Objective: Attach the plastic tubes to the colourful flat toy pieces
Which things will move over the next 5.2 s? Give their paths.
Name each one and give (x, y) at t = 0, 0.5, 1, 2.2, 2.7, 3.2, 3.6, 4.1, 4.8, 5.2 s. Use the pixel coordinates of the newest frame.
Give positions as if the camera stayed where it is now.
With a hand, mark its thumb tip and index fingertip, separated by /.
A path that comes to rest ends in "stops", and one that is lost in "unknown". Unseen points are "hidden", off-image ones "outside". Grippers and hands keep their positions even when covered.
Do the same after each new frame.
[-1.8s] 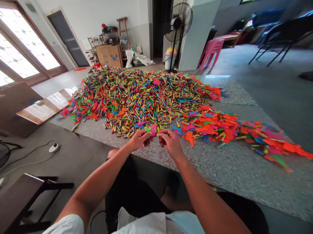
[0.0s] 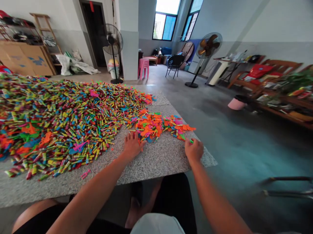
pink and blue flat toy pieces: (78, 148) (78, 148) (78, 148) (78, 148) (78, 148) (78, 148) (78, 148) (74, 151) (95, 156) (98, 154)
yellow plastic tube: hidden hidden hidden hidden hidden hidden (124, 128) (119, 162) (107, 157) (111, 157)
left hand: (145, 142)/(137, 133) (171, 150)/(160, 137) (149, 162)/(146, 152) (129, 165)/(129, 158) (128, 165)/(128, 157) (129, 165)/(129, 158) (116, 155)/(118, 151) (78, 150)/(77, 147) (101, 156)/(101, 153) (103, 155)/(101, 154)
right hand: (187, 140)/(190, 140) (178, 140)/(178, 138) (135, 125)/(134, 119) (137, 126)/(139, 122) unknown

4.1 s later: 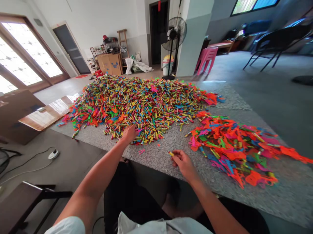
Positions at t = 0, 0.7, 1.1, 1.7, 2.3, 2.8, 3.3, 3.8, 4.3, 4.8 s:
pink and blue flat toy pieces: (136, 131) (158, 141) (160, 140) (162, 141) (181, 137) hidden hidden hidden hidden hidden
yellow plastic tube: (172, 154) (168, 145) (171, 147) (171, 148) (189, 144) hidden hidden hidden hidden hidden
orange flat toy piece: (121, 118) (121, 118) (121, 118) (121, 118) (121, 118) (121, 118) (122, 117) (129, 118) (155, 139) (157, 139)
green plastic tube: hidden hidden hidden hidden hidden hidden (172, 144) (164, 142) (164, 139) (167, 144)
left hand: (139, 132)/(138, 129) (164, 142)/(161, 140) (166, 142)/(161, 141) (167, 143)/(162, 142) (156, 135)/(153, 136) (134, 122)/(133, 120) (125, 117)/(121, 118) (129, 116)/(127, 120) (159, 138)/(158, 136) (163, 141)/(159, 142)
right hand: (171, 154)/(172, 153) (169, 146)/(167, 144) (173, 147)/(170, 147) (173, 147)/(170, 148) (189, 142)/(190, 145) (181, 130)/(183, 130) (173, 146)/(173, 147) (162, 144)/(164, 146) (166, 141)/(164, 140) (170, 144)/(167, 143)

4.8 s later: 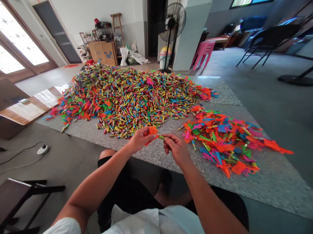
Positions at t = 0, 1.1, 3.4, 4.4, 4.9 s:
orange flat toy piece: (152, 133) (166, 141) hidden hidden hidden
green plastic tube: (161, 137) (171, 141) hidden hidden hidden
left hand: (157, 135)/(153, 136) (158, 143)/(158, 135) (111, 110)/(99, 110) (133, 109)/(126, 102) (111, 105)/(107, 110)
right hand: (165, 138)/(161, 137) (173, 138)/(173, 143) (160, 129)/(160, 128) (154, 129)/(154, 128) (153, 128)/(154, 128)

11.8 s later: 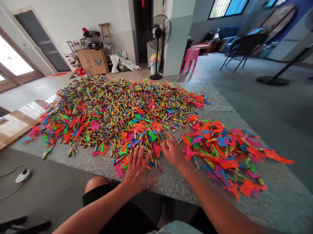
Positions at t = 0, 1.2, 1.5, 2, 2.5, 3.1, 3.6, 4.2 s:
left hand: (155, 176)/(151, 152) (138, 149)/(140, 137) (152, 170)/(156, 157) (146, 154)/(148, 147) (172, 148)/(172, 141) (171, 146)/(170, 139) stops
right hand: (162, 145)/(161, 146) (155, 139)/(153, 138) (167, 140)/(167, 139) (168, 137)/(168, 136) (193, 141)/(189, 140) (178, 125)/(179, 122) (171, 118)/(172, 116) (171, 117)/(170, 118)

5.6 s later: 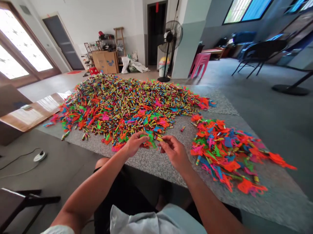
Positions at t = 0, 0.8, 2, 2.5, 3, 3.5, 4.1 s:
green flat toy piece: (151, 138) (149, 148) (167, 160) (300, 193) (256, 178) (262, 177) (262, 177)
yellow patterned plastic tube: (160, 139) (159, 149) (175, 162) (295, 201) (280, 195) (264, 188) (264, 188)
blue flat toy piece: hidden hidden hidden hidden hidden (143, 118) (152, 134)
left hand: (150, 137)/(148, 137) (155, 149)/(151, 152) (165, 160)/(166, 157) unknown
right hand: (160, 141)/(161, 140) (161, 148)/(160, 146) (176, 161)/(176, 160) (294, 201)/(293, 196) (260, 179)/(256, 174) (161, 141)/(161, 139) (159, 137)/(157, 136)

